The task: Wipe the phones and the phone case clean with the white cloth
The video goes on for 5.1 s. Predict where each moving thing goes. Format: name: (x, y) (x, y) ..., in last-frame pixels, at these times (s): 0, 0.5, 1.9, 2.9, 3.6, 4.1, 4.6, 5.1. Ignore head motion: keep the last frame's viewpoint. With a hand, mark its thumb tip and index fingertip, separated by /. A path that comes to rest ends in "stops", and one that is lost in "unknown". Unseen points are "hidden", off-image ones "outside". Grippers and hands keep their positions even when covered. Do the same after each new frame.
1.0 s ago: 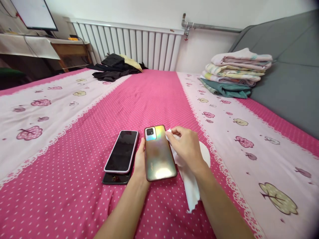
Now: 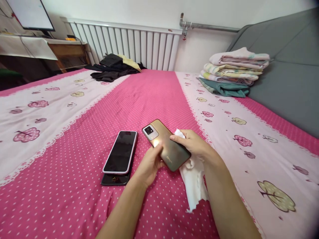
iridescent phone in brown case: (166, 145) (162, 140) (149, 136) (147, 135) (149, 135) (149, 135) (153, 136) (155, 138)
white cloth: (193, 177) (194, 175) (190, 171) (189, 172) (191, 172) (191, 172) (190, 172) (190, 174)
left hand: (163, 140)/(170, 139) (170, 148)/(170, 142) (161, 140)/(158, 131) (162, 140)/(156, 129) (163, 141)/(157, 129) (163, 141)/(156, 129) (168, 144)/(165, 133) (171, 146)/(171, 139)
right hand: (170, 137)/(177, 143) (177, 127)/(168, 134) (175, 132)/(175, 131) (172, 130)/(174, 127) (175, 133)/(175, 135) (177, 131)/(185, 130) (177, 132)/(183, 134) (174, 134)/(171, 134)

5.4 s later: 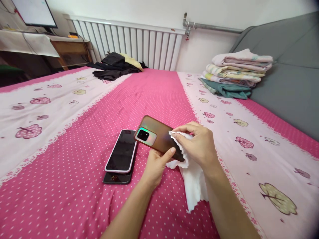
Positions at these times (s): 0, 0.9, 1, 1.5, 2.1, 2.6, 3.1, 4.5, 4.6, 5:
iridescent phone in brown case: (159, 138) (160, 138) (160, 138) (164, 140) (162, 139) (157, 136) (153, 135) (163, 133) (169, 131) (165, 141)
white cloth: (193, 175) (194, 172) (194, 172) (192, 177) (192, 178) (192, 178) (193, 173) (194, 166) stops
left hand: (177, 148)/(175, 139) (175, 147)/(173, 139) (175, 146)/(173, 139) (184, 154)/(182, 152) (181, 152)/(180, 147) (163, 138)/(169, 143) (157, 136)/(164, 135) (161, 142)/(163, 132) (147, 135)/(154, 129) (148, 134)/(158, 136)
right hand: (175, 133)/(173, 132) (181, 133)/(180, 133) (180, 134)/(180, 133) (172, 133)/(171, 133) (172, 134)/(171, 135) (168, 142)/(166, 142) (177, 136)/(177, 136) (187, 131)/(186, 128) (192, 130)/(191, 127) (184, 129)/(182, 127)

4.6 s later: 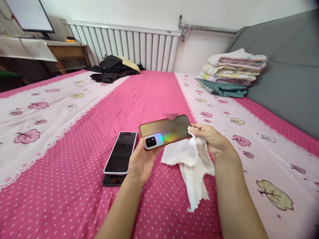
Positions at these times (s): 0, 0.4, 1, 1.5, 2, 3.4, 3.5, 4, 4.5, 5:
iridescent phone in brown case: (165, 132) (162, 142) (157, 138) (158, 138) (154, 139) (157, 141) (157, 141) (162, 138) (161, 143) (163, 139)
white cloth: (192, 166) (192, 168) (185, 174) (186, 171) (185, 177) (183, 176) (183, 172) (188, 163) (186, 171) (190, 164)
left hand: (144, 136)/(151, 131) (146, 136)/(156, 137) (142, 138)/(148, 136) (143, 138)/(148, 135) (139, 139)/(146, 136) (143, 139)/(149, 136) (144, 139)/(151, 137) (146, 140)/(150, 140) (147, 139)/(155, 138) (146, 141)/(150, 142)
right hand: (188, 130)/(188, 128) (180, 130)/(179, 128) (156, 141)/(155, 135) (164, 135)/(178, 134) (160, 139)/(165, 138) (163, 136)/(157, 136) (168, 131)/(163, 132) (153, 143)/(146, 142) (176, 126)/(172, 124) (152, 146)/(146, 146)

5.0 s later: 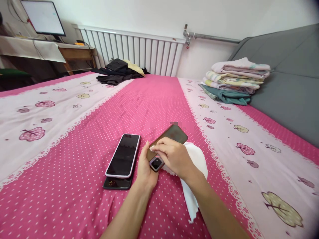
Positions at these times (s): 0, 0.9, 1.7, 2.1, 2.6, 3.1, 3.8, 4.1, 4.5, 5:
iridescent phone in brown case: (167, 143) (167, 144) (164, 149) (165, 148) (166, 149) (164, 149) (160, 144) stops
white cloth: (194, 170) (195, 170) (189, 183) (192, 178) (192, 178) (189, 182) (190, 181) (191, 185) (192, 176) (189, 184)
left hand: (150, 144)/(154, 146) (151, 144)/(155, 144) (153, 144)/(158, 143) (152, 145)/(157, 144) (154, 143)/(160, 144) (152, 143)/(157, 143) (146, 142)/(154, 139) (145, 143)/(153, 139) (149, 142)/(157, 140) (148, 143)/(156, 140)
right hand: (156, 149)/(150, 150) (158, 146)/(153, 146) (166, 139)/(161, 137) (160, 144)/(154, 144) (182, 130)/(178, 127) (169, 137)/(164, 136) (174, 136)/(169, 135) (165, 148)/(160, 149) (183, 131)/(183, 128) (167, 142)/(163, 141)

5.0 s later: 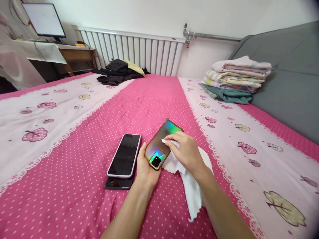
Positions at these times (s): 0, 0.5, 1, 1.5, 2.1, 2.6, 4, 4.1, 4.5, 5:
white cloth: (190, 183) (196, 167) (190, 180) (193, 181) (196, 175) (192, 180) (191, 183) (191, 179) (190, 181) (191, 177)
left hand: (149, 143)/(156, 140) (150, 144)/(155, 143) (153, 143)/(159, 142) (155, 145)/(161, 144) (147, 142)/(156, 139) (151, 143)/(157, 141) (153, 143)/(159, 142) (151, 142)/(158, 140) (145, 142)/(153, 139) (147, 142)/(154, 140)
right hand: (167, 141)/(164, 141) (159, 146)/(155, 146) (177, 133)/(174, 132) (179, 131)/(176, 131) (161, 146)/(158, 147) (182, 131)/(180, 130) (173, 134)/(170, 134) (180, 130)/(178, 130) (171, 137)/(169, 137) (178, 131)/(177, 132)

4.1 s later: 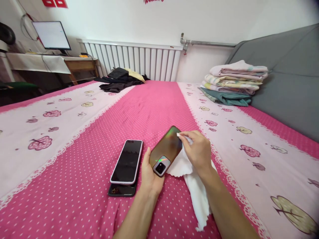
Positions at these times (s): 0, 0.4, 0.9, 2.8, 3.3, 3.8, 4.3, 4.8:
iridescent phone in brown case: (165, 151) (161, 149) (163, 149) (160, 176) (154, 202) (156, 195) (156, 194) (155, 199)
white cloth: (194, 185) (194, 187) (195, 183) outside outside outside stops
left hand: (153, 148)/(160, 146) (148, 148)/(155, 145) (149, 148)/(156, 145) (138, 175)/(153, 168) (132, 193)/(152, 184) (133, 190)/(148, 182) (133, 188)/(148, 182) (131, 191)/(148, 183)
right hand: (182, 135)/(179, 135) (173, 142)/(171, 142) (180, 136)/(178, 136) unknown

